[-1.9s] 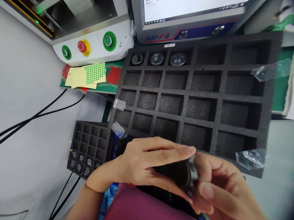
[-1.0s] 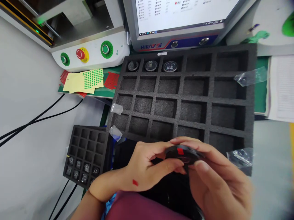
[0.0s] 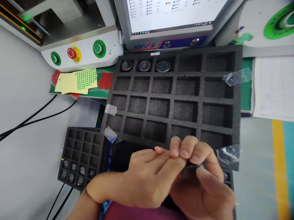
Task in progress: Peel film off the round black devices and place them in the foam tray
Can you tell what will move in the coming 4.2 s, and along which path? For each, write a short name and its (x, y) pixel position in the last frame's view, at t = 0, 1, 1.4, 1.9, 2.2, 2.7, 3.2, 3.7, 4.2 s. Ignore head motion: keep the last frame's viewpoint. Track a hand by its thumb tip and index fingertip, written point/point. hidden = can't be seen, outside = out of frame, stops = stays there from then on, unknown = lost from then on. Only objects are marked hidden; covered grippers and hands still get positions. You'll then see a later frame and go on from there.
round black smartwatch: (193, 166) (180, 183) (179, 183) (177, 186) (178, 186) (182, 182) (175, 174) (165, 143) (144, 93)
left hand: (179, 170)/(188, 159) (172, 186)/(170, 188) (168, 180)/(174, 186) (170, 167)/(179, 187) (170, 165)/(182, 187) (166, 162)/(185, 171) (162, 151)/(179, 175) (173, 127)/(168, 143) (153, 93)/(153, 86)
right hand: (193, 164)/(195, 166) (171, 189)/(184, 158) (173, 207)/(223, 168) (177, 211)/(216, 178) (177, 203)/(216, 181) (174, 199)/(229, 160) (169, 190)/(214, 155) (173, 166)/(229, 143) (197, 164)/(207, 162)

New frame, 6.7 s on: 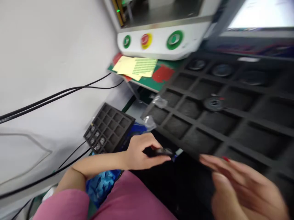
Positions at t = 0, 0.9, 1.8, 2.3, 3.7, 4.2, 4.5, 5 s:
left hand: (173, 158)/(158, 151) outside/(287, 198) outside outside outside outside (293, 207)/outside outside

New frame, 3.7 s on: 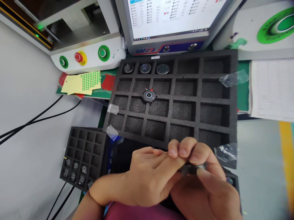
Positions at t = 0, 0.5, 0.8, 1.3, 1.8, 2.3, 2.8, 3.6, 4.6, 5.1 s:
round black smartwatch: (191, 168) (195, 168) (191, 161) (190, 161) (180, 182) (179, 177) (169, 171) (159, 169) (162, 162) (175, 132)
left hand: (188, 175)/(193, 159) (190, 175)/(194, 155) (187, 167)/(191, 153) (188, 169)/(193, 163) (164, 158)/(181, 178) (168, 152)/(193, 170) (166, 147)/(175, 169) (165, 154)/(171, 182) (154, 142)/(169, 163) (170, 129)/(171, 116)
right hand: (192, 172)/(193, 163) (210, 170)/(202, 167) (195, 158)/(196, 161) (189, 164)/(188, 153) (169, 199)/(214, 171) (169, 196)/(200, 162) (162, 193)/(195, 185) (154, 186)/(180, 177) (158, 170)/(188, 153) unknown

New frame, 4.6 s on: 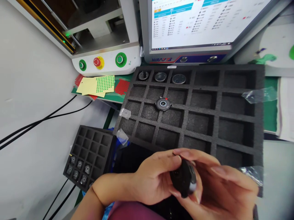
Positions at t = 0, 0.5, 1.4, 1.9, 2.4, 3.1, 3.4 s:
round black smartwatch: (163, 104) (163, 104) (182, 113) (175, 146) (165, 75) (158, 78) (158, 78)
round black smartwatch: (183, 176) (196, 147) (212, 111) (220, 134) (206, 87) (180, 79) (181, 78)
left hand: (175, 153)/(188, 178) (190, 141)/(190, 127) (181, 130)/(192, 98) (183, 167)/(194, 135) (169, 85)/(166, 70) (159, 85)/(161, 75) (161, 84)/(161, 76)

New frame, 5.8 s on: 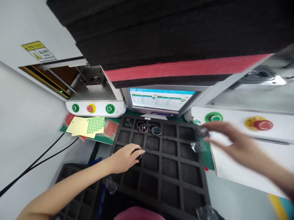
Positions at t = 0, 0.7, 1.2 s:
round black smartwatch: (143, 128) (145, 129) (109, 112)
left hand: (136, 160)/(144, 154) (146, 133)/(142, 128) (112, 116)/(110, 109)

